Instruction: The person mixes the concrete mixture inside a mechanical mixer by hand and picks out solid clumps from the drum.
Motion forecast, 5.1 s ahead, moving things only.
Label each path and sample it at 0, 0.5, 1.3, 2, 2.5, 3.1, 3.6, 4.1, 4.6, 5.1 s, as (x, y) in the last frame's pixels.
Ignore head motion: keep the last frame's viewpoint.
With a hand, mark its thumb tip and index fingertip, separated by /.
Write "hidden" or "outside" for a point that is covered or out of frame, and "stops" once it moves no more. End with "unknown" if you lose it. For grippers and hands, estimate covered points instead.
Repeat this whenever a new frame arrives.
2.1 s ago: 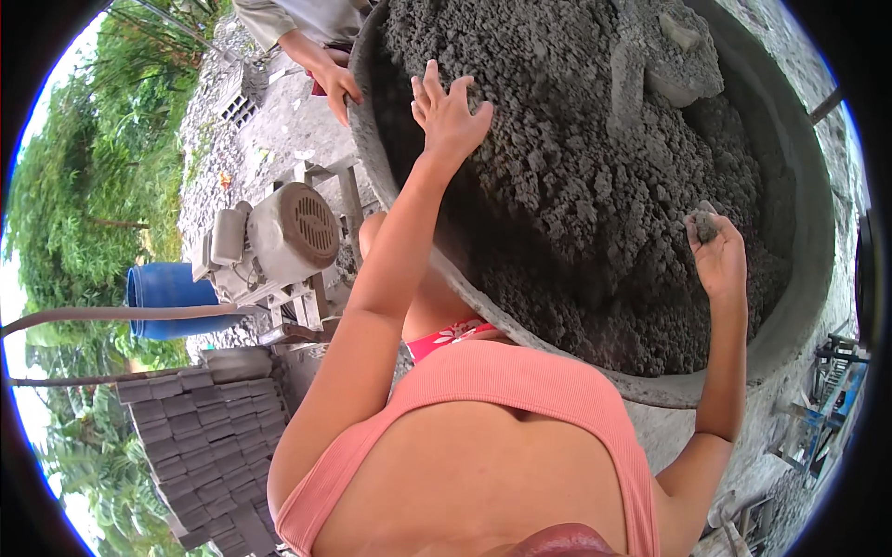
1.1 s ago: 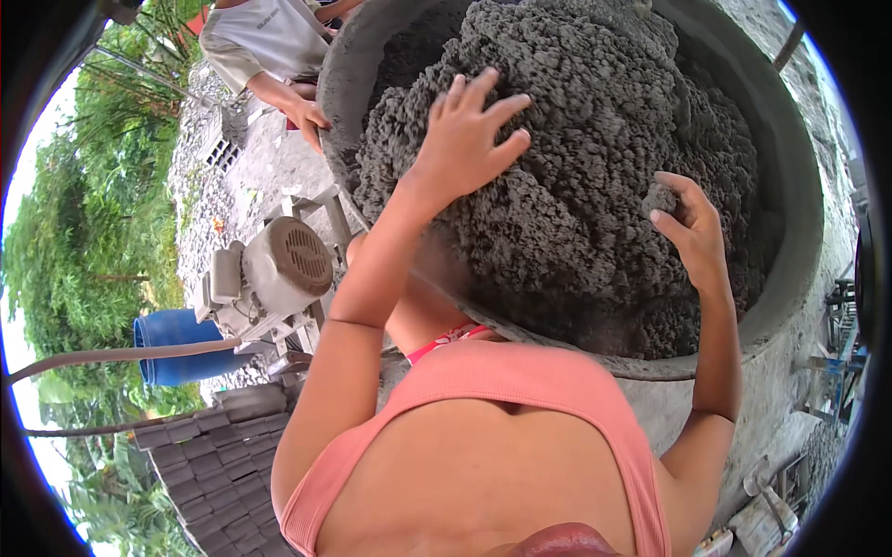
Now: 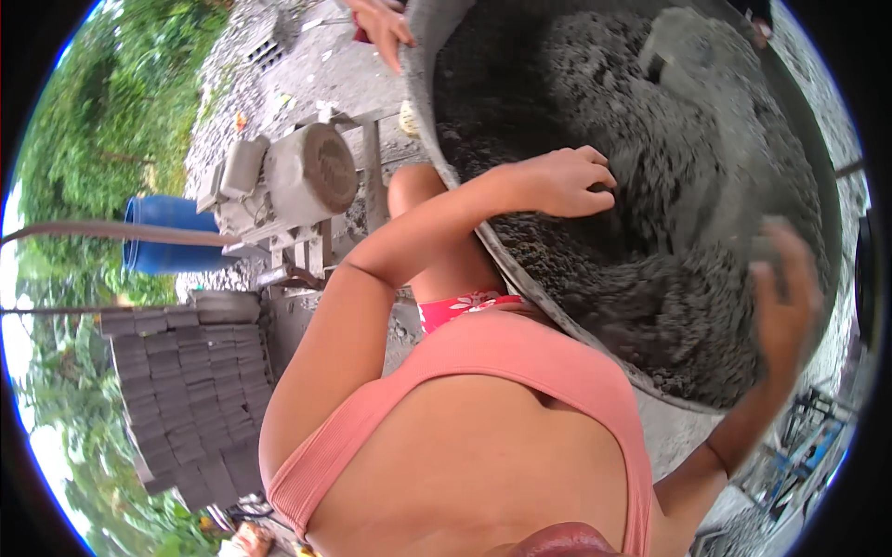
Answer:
large gray concrete clump: hidden hidden hidden hidden (613, 220) (646, 280) (645, 324) (658, 293) (698, 273) (721, 295)
left hand: (605, 197)/(609, 183) (547, 172)/(543, 166) (612, 153)/(614, 145) (569, 148)/(567, 146) (573, 159)/(573, 157) (581, 151)/(580, 149) (585, 145)/(584, 141) (601, 102)/(612, 100) (452, 56)/(475, 33) (505, 131)/(526, 104)

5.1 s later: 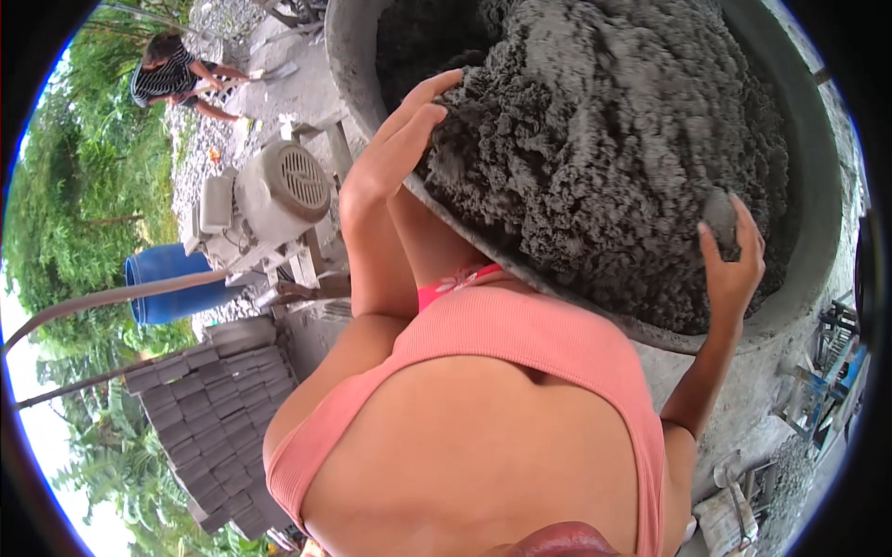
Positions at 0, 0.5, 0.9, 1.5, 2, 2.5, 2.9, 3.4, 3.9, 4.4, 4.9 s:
large gray concrete clump: (719, 223) (750, 231) (695, 229) (677, 228) (679, 224) (631, 257) (637, 250) (636, 249) (638, 248) (641, 246) (642, 209)
left hand: (432, 104)/(451, 70) (421, 96)/(449, 65) (428, 104)/(462, 85) (506, 162)/(499, 157) (512, 132)/(511, 132) (523, 140)/(520, 141) (524, 141)/(523, 141) (527, 140)/(524, 139) (530, 138)/(524, 136) (533, 128)/(527, 130) (513, 64)/(525, 59)
right hand: (704, 223)/(727, 193) (744, 235)/(758, 201) (694, 243)/(693, 203) (679, 238)/(679, 202) (679, 237)/(681, 203) (635, 271)/(630, 242) (642, 263)/(636, 232) (639, 265)/(635, 234) (641, 263)/(636, 233) (644, 259)/(637, 228) (644, 225)/(640, 185)

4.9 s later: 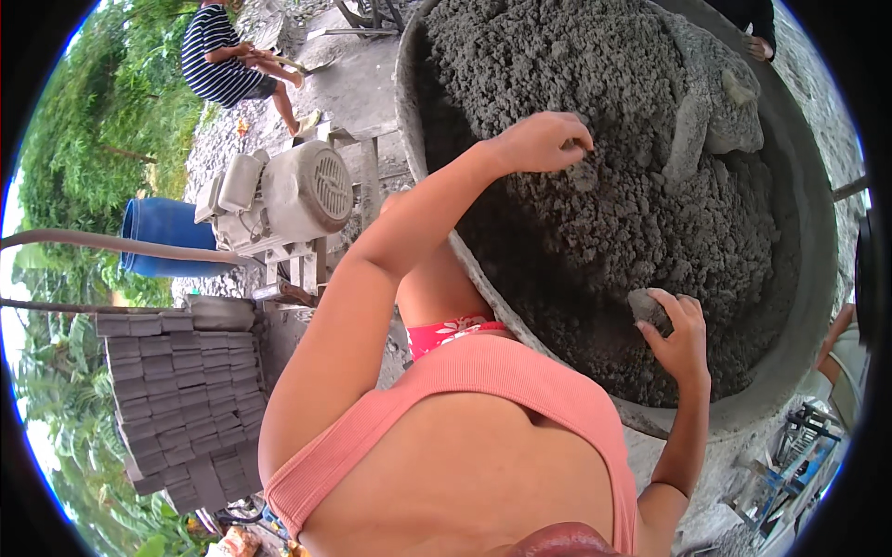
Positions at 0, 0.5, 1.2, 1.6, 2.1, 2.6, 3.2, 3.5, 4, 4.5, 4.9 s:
large gray concrete clump: (649, 311) (669, 300) (725, 331) (664, 335) (789, 287) hidden hidden hidden hidden hidden hidden
left hand: (576, 150)/(587, 147) (565, 106)/(581, 100) (614, 272)/(645, 246) (601, 281)/(615, 278) (530, 207)/(522, 201) (529, 192)/(518, 186) (525, 197)/(518, 196) (534, 201)/(530, 196) (550, 173)/(550, 161) (542, 165)/(548, 161) (542, 124)/(547, 121)
right hand: (647, 324)/(654, 290) (665, 312)/(681, 282) (714, 334)/(740, 309) (666, 343)/(685, 313) (805, 295)/(797, 274) unknown

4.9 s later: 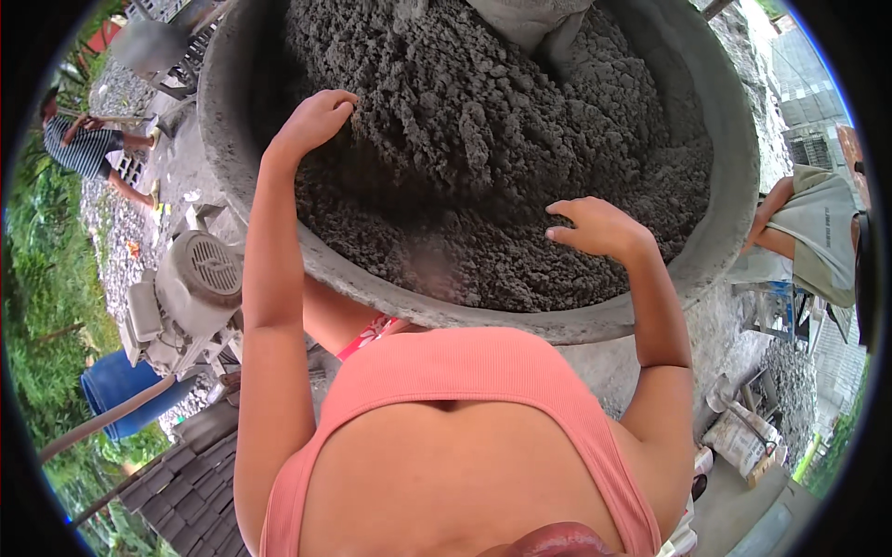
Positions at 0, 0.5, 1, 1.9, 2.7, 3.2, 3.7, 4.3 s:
left hand: (346, 102)/(354, 95) (296, 65)/(303, 52) (254, 66)/(265, 55) (164, 126)/(185, 105) (352, 148)/(356, 142) (359, 151)/(362, 148) (365, 160)/(366, 155) (375, 180)/(376, 175)
right hand: (555, 232)/(556, 208) (558, 226)/(559, 200) (553, 220)/(556, 196) (417, 295)/(392, 209) (466, 258)/(454, 204) (475, 269)/(473, 231) (466, 268)/(463, 238) (421, 210)/(420, 201)

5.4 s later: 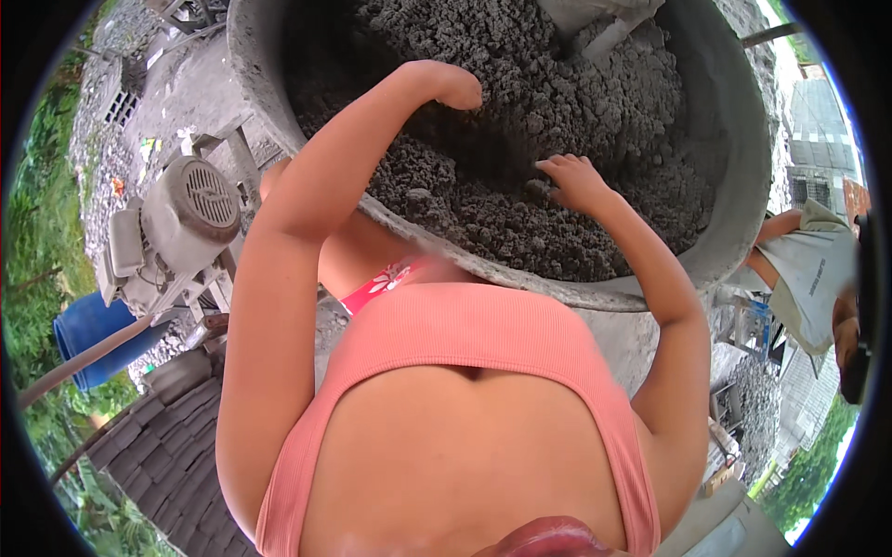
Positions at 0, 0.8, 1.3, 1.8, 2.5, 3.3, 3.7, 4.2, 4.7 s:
rounded gray concrete clump: (541, 187) (554, 166) (631, 167) (582, 189) (560, 206) (546, 223) (557, 212) (571, 199) (569, 199)
left hand: (472, 104)/(468, 101) (449, 41)/(445, 39) (415, 17)/(407, 18) outside (450, 162)/(443, 79) (441, 123)/(453, 69) (483, 90)/(504, 48) (453, 124)/(450, 119) (466, 98)/(456, 98)
right hand: (556, 188)/(540, 165) (563, 178)/(555, 154) (625, 171)/(630, 149) (577, 198)/(574, 166) (560, 222)/(551, 182) (556, 233)/(539, 202) (564, 222)/(550, 191) (575, 210)/(563, 178) (575, 210)/(563, 179)

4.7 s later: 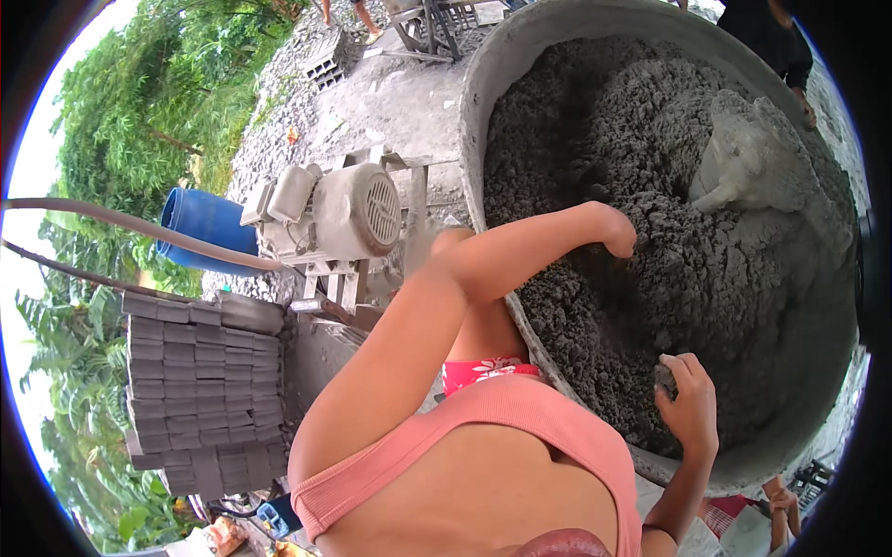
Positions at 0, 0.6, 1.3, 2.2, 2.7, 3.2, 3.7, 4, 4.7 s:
rounded gray concrete clump: (665, 377) (667, 378) (666, 376) (669, 375) (670, 372) (675, 363) (611, 385) (604, 395) (654, 365)
left hand: (627, 252)/(619, 247) (630, 252)/(624, 248) (631, 252)/(625, 247) (631, 253)/(624, 247) (631, 253)/(625, 248) (662, 247)/(676, 257) (668, 230)/(694, 243) (666, 223)/(692, 239) (632, 246)/(629, 242)
right hand: (664, 389)/(668, 359) (667, 387)/(671, 358) (665, 387)/(668, 358) (669, 384)/(672, 355) (669, 380)/(672, 351) (668, 370)/(677, 341) (614, 392)/(610, 366) (607, 402)/(603, 375) (655, 375)/(656, 346)

